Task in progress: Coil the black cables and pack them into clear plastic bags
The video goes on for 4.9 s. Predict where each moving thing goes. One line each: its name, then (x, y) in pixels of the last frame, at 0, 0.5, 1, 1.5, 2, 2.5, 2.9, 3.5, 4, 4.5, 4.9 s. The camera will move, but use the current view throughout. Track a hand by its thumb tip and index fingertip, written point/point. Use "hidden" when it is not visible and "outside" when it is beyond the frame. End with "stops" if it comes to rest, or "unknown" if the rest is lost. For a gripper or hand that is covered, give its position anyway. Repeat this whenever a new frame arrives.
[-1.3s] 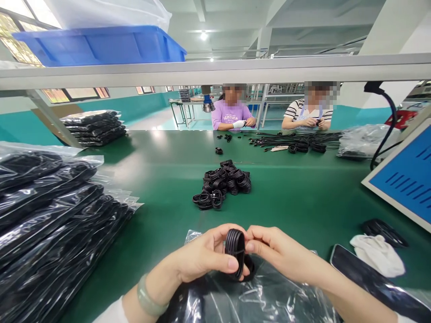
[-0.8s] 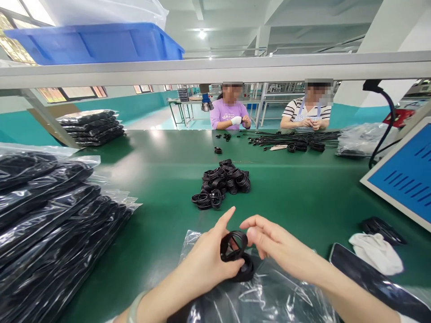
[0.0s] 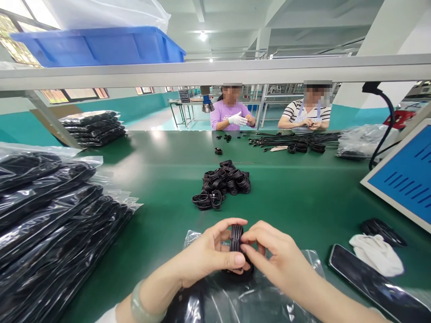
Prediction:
coiled black cable: (236, 246) (230, 246) (235, 247) (240, 264) (237, 268) stops
coiled black cable: (216, 199) (216, 199) (216, 199) (216, 199) (216, 202) (226, 227) (228, 237) (224, 236) (226, 248) (227, 240) (225, 249)
left hand: (247, 261)/(246, 224) (242, 267)/(242, 230) (242, 265)/(247, 225) (248, 296)/(249, 247) (226, 235)/(224, 234) (228, 241)/(234, 216) (234, 252)/(238, 224) (233, 248)/(235, 220) (228, 262)/(239, 236) (228, 251)/(239, 224) (220, 261)/(236, 236)
right hand: (246, 247)/(242, 251) (243, 247)/(252, 260) (254, 225)/(257, 231) (253, 219)/(254, 228) (216, 211)/(219, 211) (232, 246)/(232, 248) (234, 241)/(233, 240) (239, 239)/(243, 251) (237, 231)/(234, 235) (237, 242)/(233, 250) (236, 233)/(241, 248)

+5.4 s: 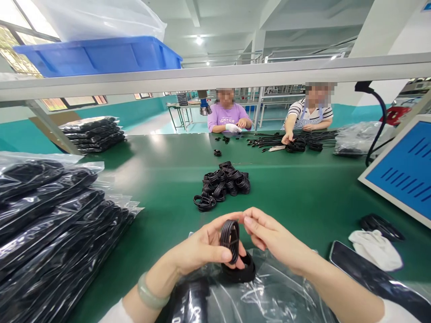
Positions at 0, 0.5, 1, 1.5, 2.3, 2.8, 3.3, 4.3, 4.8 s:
coiled black cable: (230, 242) (237, 245) (238, 244) (235, 258) (241, 255) stops
coiled black cable: (205, 203) (205, 203) (205, 203) (203, 204) (217, 221) outside hidden hidden outside
left hand: (235, 261)/(242, 217) (237, 246)/(242, 214) (215, 216)/(214, 198) (197, 209)/(200, 205) (216, 220)/(223, 201) outside/(258, 304) outside outside outside
right hand: (243, 218)/(240, 229) (242, 223)/(236, 217) (247, 255)/(238, 244) (245, 279)/(226, 239) (240, 286)/(228, 233) outside outside outside outside

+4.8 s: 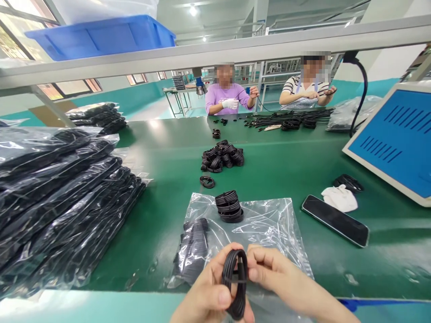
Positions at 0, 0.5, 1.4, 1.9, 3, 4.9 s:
coiled black cable: (235, 283) (251, 272) (244, 278) (239, 273) (224, 197) hidden
left hand: (230, 298)/(241, 250) (257, 299)/(233, 232) (249, 300)/(248, 244) (244, 292)/(237, 247) (227, 223)/(223, 183) unknown
right hand: (247, 267)/(253, 277) (255, 254)/(244, 243) (253, 279)/(251, 282) (253, 269)/(247, 258) (229, 209)/(217, 196) unknown

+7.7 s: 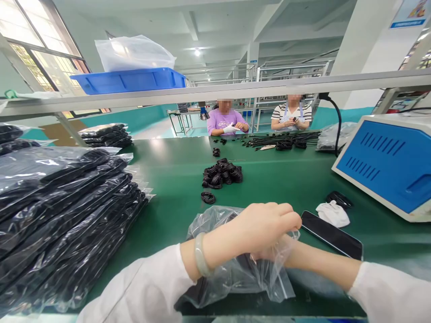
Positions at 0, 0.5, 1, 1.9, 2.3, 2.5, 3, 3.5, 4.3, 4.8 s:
stack of black cable coils: hidden hidden (225, 233) (237, 223) (231, 231) (228, 235) (228, 222) (224, 215) (224, 226) (225, 230)
clear plastic bag of cables: (236, 260) (243, 243) (249, 245) (252, 247) (245, 258) (240, 260) (241, 236) (236, 223) (238, 240) (239, 246)
left hand: (285, 228)/(293, 230) (330, 281)/(332, 282) (203, 222)/(197, 241) (217, 233)/(222, 233) (212, 226)/(215, 233) (209, 224)/(210, 223) (216, 214)/(216, 215) (216, 206)/(218, 214) (223, 204)/(224, 217) (243, 206)/(239, 209)

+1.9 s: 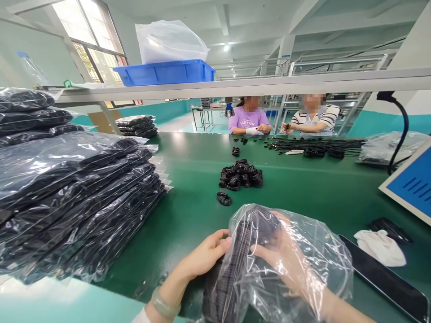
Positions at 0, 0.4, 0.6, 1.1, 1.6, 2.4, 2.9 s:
stack of black cable coils: (257, 232) (249, 239) (245, 242) (245, 227) (241, 219) (240, 230) (241, 236)
clear plastic bag of cables: (273, 263) (262, 272) (256, 273) (258, 245) (254, 230) (254, 250) (256, 256)
left hand: (234, 239)/(238, 238) (228, 229)/(230, 236) (225, 226)/(225, 223) (233, 216)/(231, 216) (234, 208)/(234, 215) (241, 207)/(240, 221) (264, 213)/(258, 214)
right hand: (253, 242)/(266, 214) (246, 253)/(249, 221) (242, 257)/(248, 223) (241, 228)/(243, 220) (240, 221)/(244, 211) (244, 217)/(243, 220) (242, 221)/(241, 224)

